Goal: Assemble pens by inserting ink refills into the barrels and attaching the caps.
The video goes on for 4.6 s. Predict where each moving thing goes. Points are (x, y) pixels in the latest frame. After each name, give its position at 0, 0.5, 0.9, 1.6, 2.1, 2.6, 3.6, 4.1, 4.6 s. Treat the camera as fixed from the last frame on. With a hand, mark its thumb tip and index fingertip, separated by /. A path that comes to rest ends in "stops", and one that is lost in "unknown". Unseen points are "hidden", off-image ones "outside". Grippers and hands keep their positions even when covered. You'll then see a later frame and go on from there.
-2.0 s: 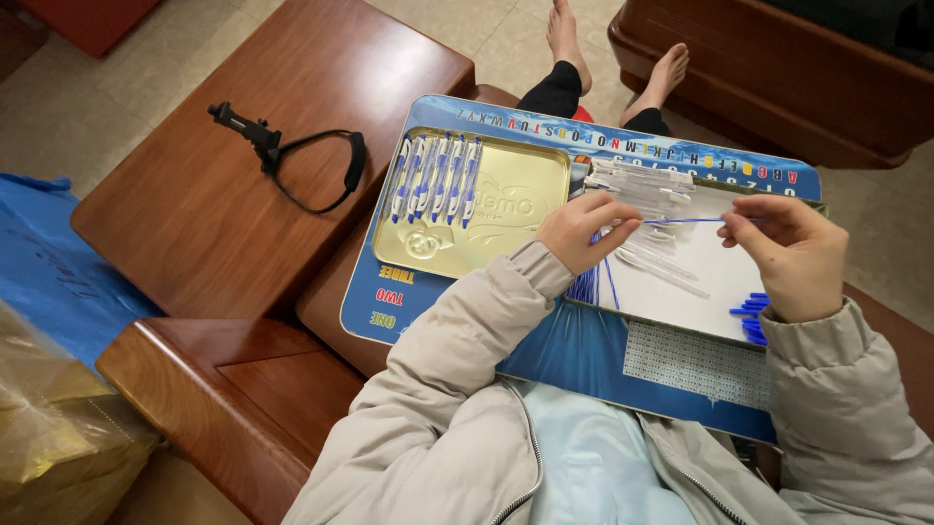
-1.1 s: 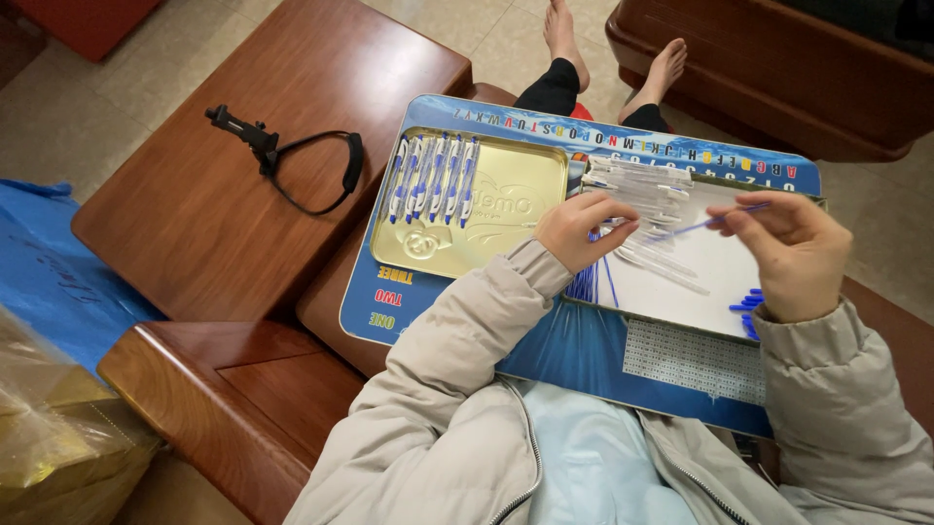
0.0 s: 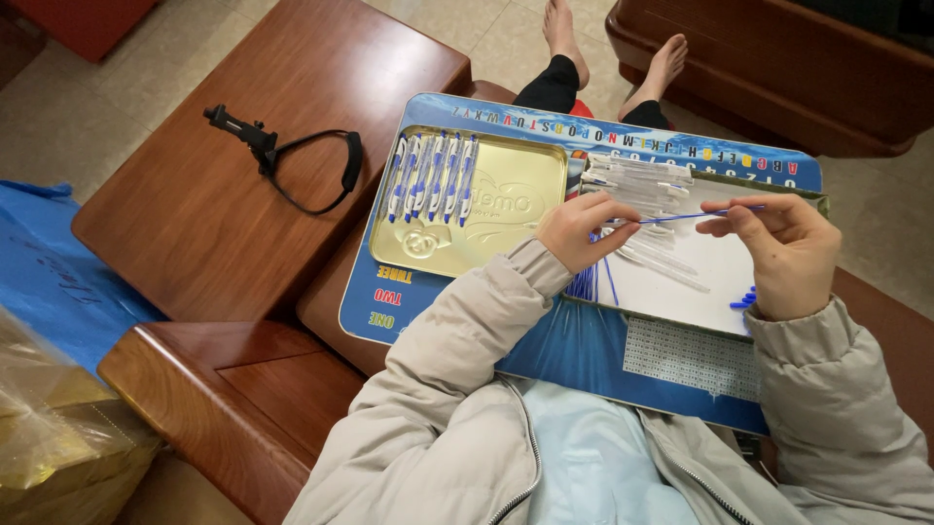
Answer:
clear pen barrel: (613, 227) (615, 235) (609, 229) (612, 229) (614, 229) (615, 234) (619, 237) (618, 230) (474, 185)
thin blue ink refill: (700, 214) (649, 231) hidden hidden hidden hidden hidden hidden hidden
blue pen cap: hidden hidden hidden (768, 288) (738, 230) (675, 225) (660, 233) (646, 224) hidden
left hand: (636, 228)/(638, 219) (642, 244)/(647, 224) (634, 229)/(640, 211) (634, 229)/(639, 217) (636, 232)/(640, 215) (644, 238)/(649, 224) (645, 243)/(651, 225) (648, 230)/(647, 217) (429, 138)/(459, 172)
right hand: (731, 205)/(728, 205) (674, 228)/(672, 228) (743, 256)/(750, 245) (771, 292)/(771, 289) (729, 248)/(732, 225) (676, 226)/(678, 217) (664, 240)/(673, 230) (670, 229)/(657, 214) (675, 225)/(655, 223)

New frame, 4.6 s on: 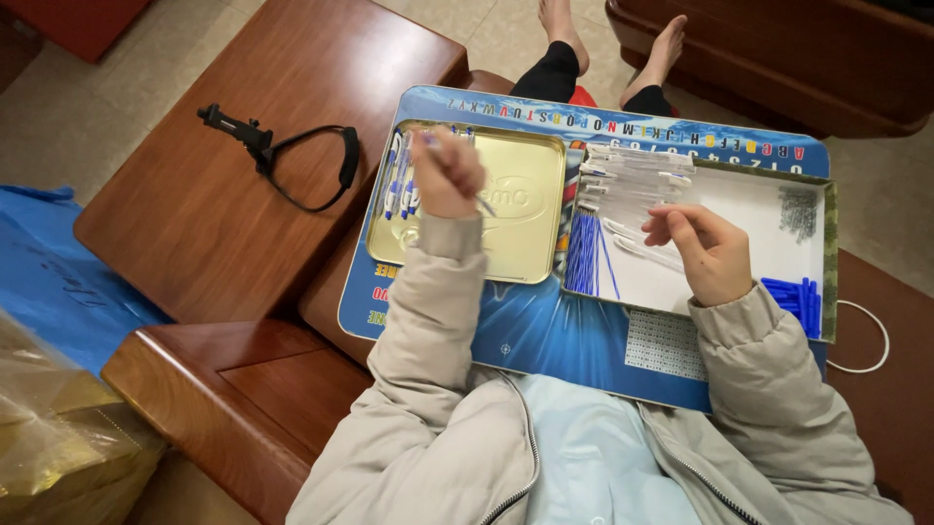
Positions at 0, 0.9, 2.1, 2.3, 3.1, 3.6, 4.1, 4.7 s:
clear pen barrel: (461, 176) (536, 161) (488, 152) (478, 159) (477, 155) (465, 168) stops
clear pen barrel: (654, 257) (654, 257) (654, 257) (654, 257) (654, 257) (654, 257) (630, 240) (605, 214)
left hand: (415, 129)/(447, 164) (538, 183)/(534, 149) (491, 160)/(491, 166) (492, 163)/(483, 163) (503, 164)/(485, 152) (566, 180)/(557, 183) (570, 183)/(560, 185) (605, 195)/(607, 188)
right hand: (669, 212)/(649, 211) (650, 224)/(627, 219) (640, 234)/(622, 230) (638, 236)/(620, 230) (632, 241)/(627, 227) (688, 204)/(693, 190) (652, 255)/(663, 244) (655, 240)/(654, 222)

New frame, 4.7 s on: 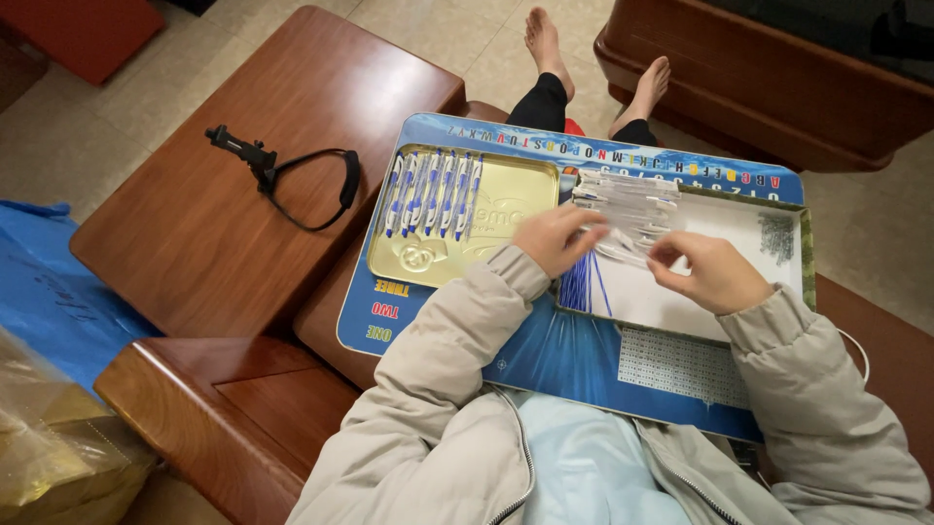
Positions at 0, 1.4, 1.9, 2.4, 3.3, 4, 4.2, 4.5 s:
clear pen barrel: (625, 246) (592, 223) (590, 224) (592, 223) (609, 242) stops
small metal spring: hidden hidden hidden hidden (652, 233) (627, 240) (624, 240) hidden
left hand: (603, 227)/(605, 220) (600, 231)/(607, 215) (599, 230)/(605, 218) (600, 230)/(606, 219) (613, 246)/(621, 235) (622, 249)/(626, 240) stops
right hand: (650, 270)/(648, 253) (770, 235)/(780, 244) (771, 235)/(773, 242) (785, 233)/(774, 232) (665, 245)/(660, 225) (636, 243)/(632, 222) (631, 244)/(626, 228) (633, 244)/(628, 230)

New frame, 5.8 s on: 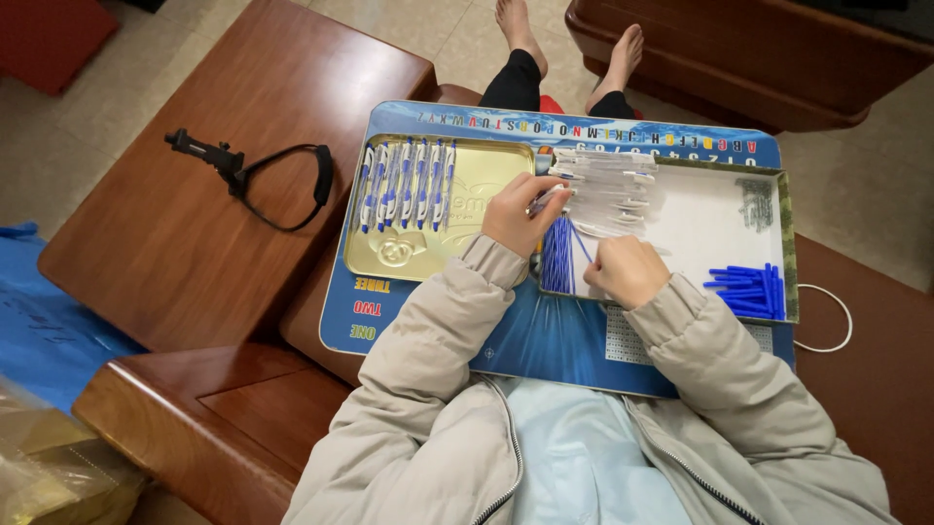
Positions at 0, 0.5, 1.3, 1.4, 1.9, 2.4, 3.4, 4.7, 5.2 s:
clear pen barrel: (544, 198) (556, 221) (566, 225) (564, 225) (576, 234) (569, 223) (571, 224) (577, 230) (580, 235)
thin blue ink refill: (585, 254) (607, 248) (632, 222) (629, 223) (620, 232) hidden hidden hidden hidden
blue pen cap: hidden hidden hidden hidden hidden (731, 273) (729, 268) (627, 225) (624, 227)
left hand: (570, 191)/(570, 181) (579, 215)/(587, 205) (587, 224)/(587, 218) (587, 224)/(585, 218) (598, 238)/(598, 224) (587, 227)/(590, 212) (589, 229)/(589, 217) (597, 233)/(608, 219) (604, 237)/(609, 228)
right hand: (586, 270)/(604, 273) (626, 265)/(619, 247) (664, 224)/(658, 224) (663, 225)/(658, 226) (629, 250)/(624, 196) (725, 259)/(726, 257) (724, 273)/(726, 267) (647, 231)/(644, 214) (640, 230)/(640, 216)

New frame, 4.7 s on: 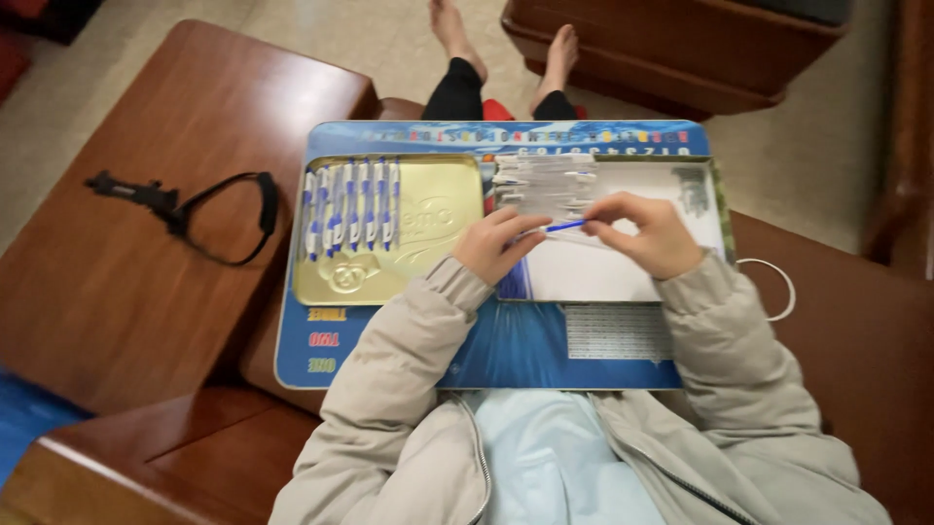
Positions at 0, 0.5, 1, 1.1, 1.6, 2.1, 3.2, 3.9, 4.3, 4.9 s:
clear pen barrel: (522, 235) (527, 239) (525, 235) (524, 234) (523, 235) (528, 239) (465, 228) (468, 228) (426, 215) (412, 171)
blue pen cap: (569, 225) (566, 228) (561, 227) (560, 226) (558, 226) (551, 232) hidden hidden hidden hidden
left hand: (542, 236)/(551, 221) (549, 239)/(553, 230) (548, 236)/(548, 224) (545, 234)/(546, 224) (548, 231)/(550, 223) (552, 236)/(550, 225) (424, 169)/(450, 208) (429, 167)/(454, 209) (374, 164)/(402, 199) (427, 157)/(426, 150)
right hand: (589, 229)/(584, 212) (581, 229)/(579, 216) (581, 229)/(575, 216) (578, 228)/(572, 217) (575, 230)/(570, 215) (559, 240)/(549, 226) (559, 243)/(535, 230) (556, 249)/(536, 239) (554, 250)/(536, 245) (550, 254)/(532, 249)

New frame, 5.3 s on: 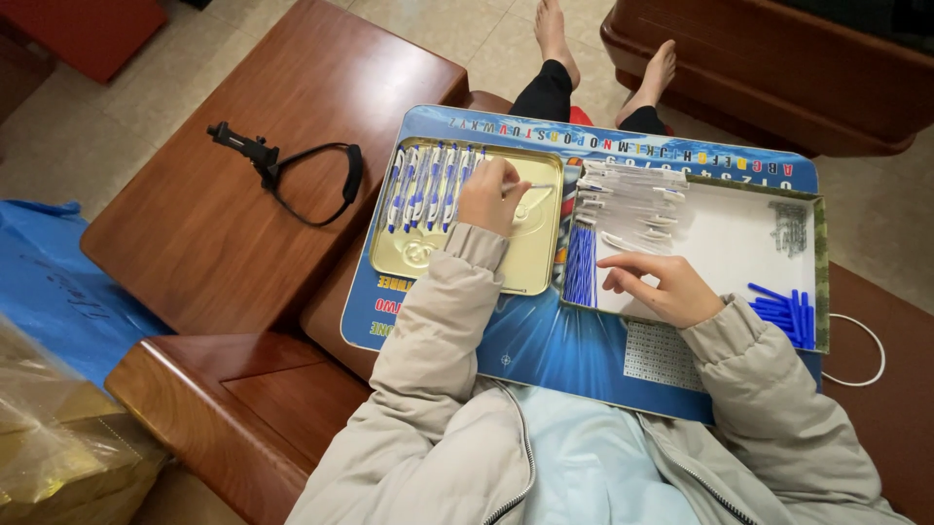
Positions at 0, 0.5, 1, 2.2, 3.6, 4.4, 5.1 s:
clear pen barrel: (522, 187) (531, 202) (522, 208) (525, 192) (480, 181) stops
left hand: (531, 186)/(513, 180) (524, 222)/(514, 220) (510, 196)/(501, 189) (524, 214)/(524, 207) (494, 202)/(487, 203) (500, 195)/(495, 198) (525, 191)/(523, 190)
right hand: (616, 274)/(598, 265) (615, 274)/(597, 266) (612, 279)/(596, 268) (613, 277)/(595, 269) (612, 278)/(593, 268) (643, 269)/(642, 251) (654, 260)/(661, 249)

